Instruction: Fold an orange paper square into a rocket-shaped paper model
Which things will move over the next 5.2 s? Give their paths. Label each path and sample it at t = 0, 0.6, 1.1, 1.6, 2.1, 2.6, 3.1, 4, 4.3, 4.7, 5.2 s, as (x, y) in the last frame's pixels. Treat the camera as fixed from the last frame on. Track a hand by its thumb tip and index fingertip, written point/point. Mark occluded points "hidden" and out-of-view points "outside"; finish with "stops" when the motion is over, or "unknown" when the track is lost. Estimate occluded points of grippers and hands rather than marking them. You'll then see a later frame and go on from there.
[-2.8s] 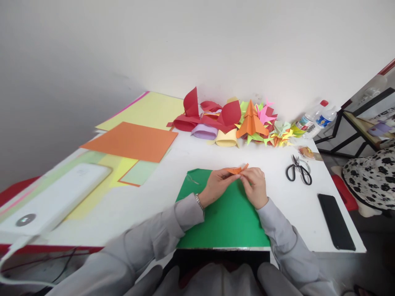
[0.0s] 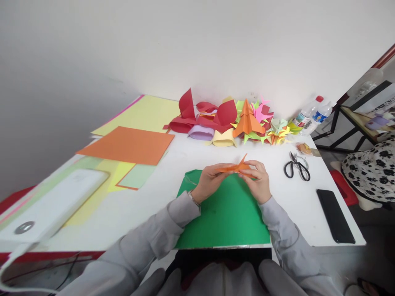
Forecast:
folded orange paper model: (238, 168) (238, 169) (238, 170) (239, 171) (240, 192) (235, 187) (235, 195) (238, 197) (237, 196) (237, 196) (235, 200)
left hand: (233, 172)/(236, 169) (232, 172)/(236, 168) (234, 174)/(238, 169) (233, 169)/(235, 168) (237, 178)/(239, 181) (240, 176)/(241, 183) (243, 179)/(243, 186) (243, 183)/(241, 188) (242, 182)/(236, 191) (241, 181)/(230, 191) (242, 185)/(230, 193)

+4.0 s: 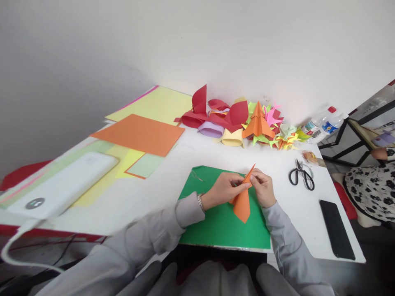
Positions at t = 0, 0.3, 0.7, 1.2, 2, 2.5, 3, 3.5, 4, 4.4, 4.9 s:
left hand: (250, 185)/(247, 190) (249, 184)/(241, 192) (248, 183)/(236, 191) (249, 186)/(235, 194) (249, 188)/(238, 195) (249, 188)/(237, 195) (249, 188)/(240, 197) stops

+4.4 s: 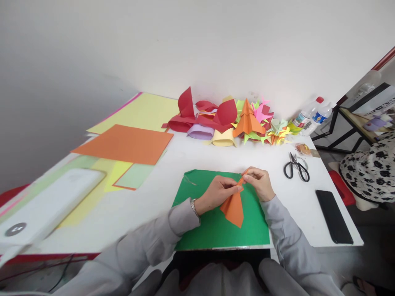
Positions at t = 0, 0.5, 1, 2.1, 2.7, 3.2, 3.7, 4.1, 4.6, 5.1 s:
folded orange paper model: (235, 203) (235, 203) (234, 203) (233, 201) (233, 197) (234, 198) (237, 194) (237, 193) (239, 181) (237, 177)
left hand: (243, 188)/(237, 196) (243, 188)/(238, 197) (243, 187)/(237, 194) (243, 186)/(238, 192) (242, 184)/(235, 193) (242, 186)/(240, 189) (243, 188)/(235, 194) (242, 184)/(236, 194) (245, 198)/(244, 170) (239, 182)/(233, 161)
right hand: (243, 175)/(243, 178) (242, 176)/(243, 180) (240, 182)/(240, 182) (239, 182)/(241, 183) (237, 184)/(238, 182) (239, 183)/(241, 185) (241, 179)/(245, 182) (242, 177)/(245, 181) (248, 168)/(249, 175) (249, 168)/(247, 171)

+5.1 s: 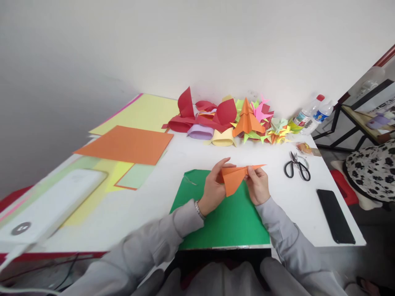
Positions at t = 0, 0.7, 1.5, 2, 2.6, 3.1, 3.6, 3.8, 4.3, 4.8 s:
folded orange paper model: (236, 177) (232, 179) (229, 180) (231, 180) (234, 180) (236, 180) stops
left hand: (238, 182)/(232, 161) (235, 179)/(239, 174) (231, 176)/(234, 174) (233, 179)/(235, 174) (233, 179)/(236, 169) (233, 180)/(235, 173) (230, 177)/(233, 164) (232, 179)/(235, 171) (228, 176)/(235, 173) (237, 180)/(234, 177)
right hand: (248, 167)/(247, 170) (244, 170)/(241, 168) (239, 173)/(239, 173) (240, 173)/(240, 173) (241, 173)/(244, 174) (243, 173)/(247, 173) stops

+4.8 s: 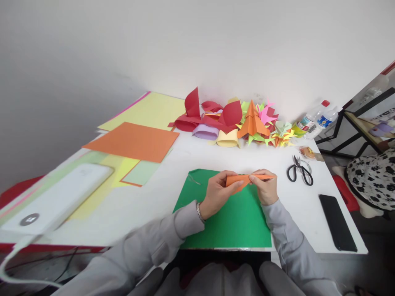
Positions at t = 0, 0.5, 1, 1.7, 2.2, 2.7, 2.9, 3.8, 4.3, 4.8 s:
left hand: (242, 181)/(238, 179) (236, 176)/(239, 180) (244, 184)/(244, 176) (245, 184)/(243, 188) (244, 185)/(244, 187) (243, 184)/(244, 186) (242, 183)/(244, 185) (239, 176)/(239, 178) (238, 173)/(237, 177) (239, 172)/(235, 176)
right hand: (249, 176)/(251, 177) (249, 176)/(252, 176) (246, 180)/(249, 179) (245, 184)/(246, 181) (244, 187)/(246, 185) (245, 185)/(246, 182) (246, 183)/(248, 180) (255, 174)/(256, 173) (257, 170)/(259, 172) (253, 168)/(255, 172)

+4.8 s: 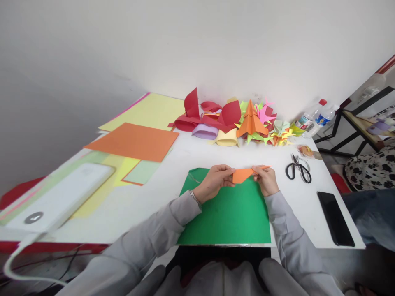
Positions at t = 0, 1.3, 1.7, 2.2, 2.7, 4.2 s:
folded orange paper model: (245, 173) (240, 172) (238, 171) (236, 169) (233, 167) (244, 172)
left hand: (238, 170)/(234, 174) (237, 170)/(237, 173) (244, 178)/(241, 174) (244, 177)/(240, 172) (242, 174)/(240, 173) (239, 172)/(240, 174)
right hand: (252, 167)/(254, 170) (249, 168)/(253, 177) (249, 168)/(251, 178) (250, 166)/(249, 176) (247, 168)/(245, 176) (250, 167)/(249, 166)

